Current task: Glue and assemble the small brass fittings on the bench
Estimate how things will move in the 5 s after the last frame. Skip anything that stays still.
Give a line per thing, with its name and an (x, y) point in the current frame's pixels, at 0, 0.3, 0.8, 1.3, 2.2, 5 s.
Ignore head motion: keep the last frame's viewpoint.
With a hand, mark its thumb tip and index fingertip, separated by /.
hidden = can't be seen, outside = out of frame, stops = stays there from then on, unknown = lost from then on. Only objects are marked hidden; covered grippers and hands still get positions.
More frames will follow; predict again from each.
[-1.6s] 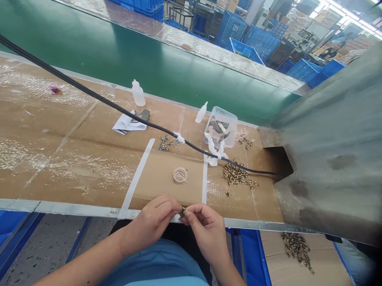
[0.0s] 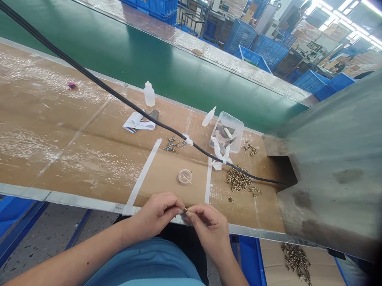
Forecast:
left hand: (179, 208)/(183, 215) (180, 209)/(183, 215) (180, 208)/(183, 215) (180, 208)/(183, 215) (180, 209)/(184, 214) (168, 181)/(168, 174)

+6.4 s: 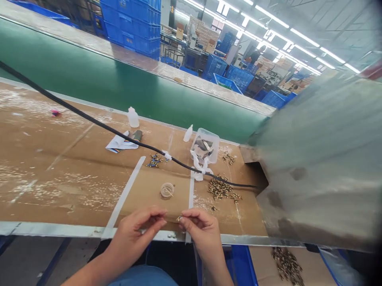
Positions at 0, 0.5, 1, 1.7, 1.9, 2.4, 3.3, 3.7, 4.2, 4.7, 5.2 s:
small blue-tipped fitting: (178, 219) (164, 217) (164, 216) (162, 215) (156, 203) (156, 201) (156, 203) (155, 203) (155, 202) (156, 203) (161, 209)
thin wooden glue stick: (169, 191) (169, 191) (169, 191) (169, 191) (169, 191) (169, 194) (164, 201) (158, 208) (172, 195) (168, 191) (168, 191)
left hand: (162, 222)/(165, 215) (160, 221)/(166, 218) (162, 222)/(165, 216) (158, 220)/(165, 215) (154, 208)/(159, 205) (153, 205)/(158, 201) (154, 205)/(160, 203) (152, 206)/(157, 205) (152, 207)/(155, 205) (155, 208)/(157, 203) (160, 214)/(162, 210)
right hand: (181, 220)/(182, 216) (166, 220)/(165, 215) (168, 218)/(165, 219) (170, 219)/(164, 219) (177, 206)/(175, 202) (175, 197)/(171, 196) (176, 202)/(172, 205) (168, 216)/(162, 217) (181, 199)/(178, 199) (193, 201)/(190, 197) (214, 209)/(210, 206)

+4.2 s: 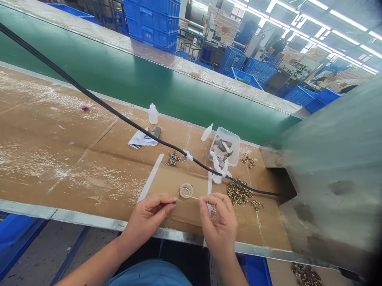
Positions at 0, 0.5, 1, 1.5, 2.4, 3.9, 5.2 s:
small blue-tipped fitting: (175, 202) (176, 203) (180, 209) (185, 216) (186, 219) (188, 226) (186, 228)
small brass cap: (232, 213) (231, 212) (231, 211) (206, 219) (190, 219) (190, 226) (189, 227)
thin wooden glue stick: (194, 198) (188, 192) stops
left hand: (172, 207)/(176, 205) (176, 208)/(177, 202) (180, 215)/(181, 211) (182, 220)/(188, 219) (183, 220)/(189, 221) (181, 225)/(187, 231) (182, 225)/(185, 232)
right hand: (204, 203)/(201, 202) (214, 204)/(210, 200) (234, 215)/(229, 211) (208, 221)/(207, 222) (193, 223)/(190, 224) (193, 228)/(190, 235) (193, 230)/(189, 235)

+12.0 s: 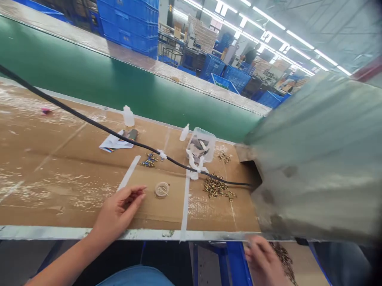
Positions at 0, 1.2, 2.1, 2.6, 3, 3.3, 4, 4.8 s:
thin wooden glue stick: (163, 191) (163, 191) (165, 192) (158, 200) (158, 200) (153, 205) (165, 192) (164, 191)
small blue-tipped fitting: hidden (156, 211) (150, 199) stops
left hand: (143, 198)/(144, 189) (154, 214)/(157, 211) (147, 203)/(152, 199) (146, 204)/(152, 200) stops
right hand: (251, 245)/(252, 247) (158, 216)/(158, 217) (171, 194)/(168, 195) (171, 200)/(168, 204) (170, 199)/(167, 204) (163, 211)/(159, 212) (172, 194)/(169, 196) (171, 192)/(170, 194)

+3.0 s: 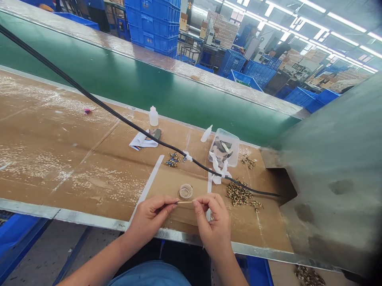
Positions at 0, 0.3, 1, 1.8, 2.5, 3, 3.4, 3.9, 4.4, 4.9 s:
thin wooden glue stick: (186, 202) (181, 207) (192, 194) (190, 193) (185, 201) (183, 202) (186, 201) (189, 192) stops
right hand: (198, 203)/(195, 207) (192, 215)/(188, 215) (199, 197)/(195, 199) (198, 195)/(196, 196) (198, 201)/(195, 206) (195, 204)/(192, 208) (199, 202)/(196, 206) (203, 198)/(200, 195) (231, 199)/(226, 197) (233, 198)/(230, 197)

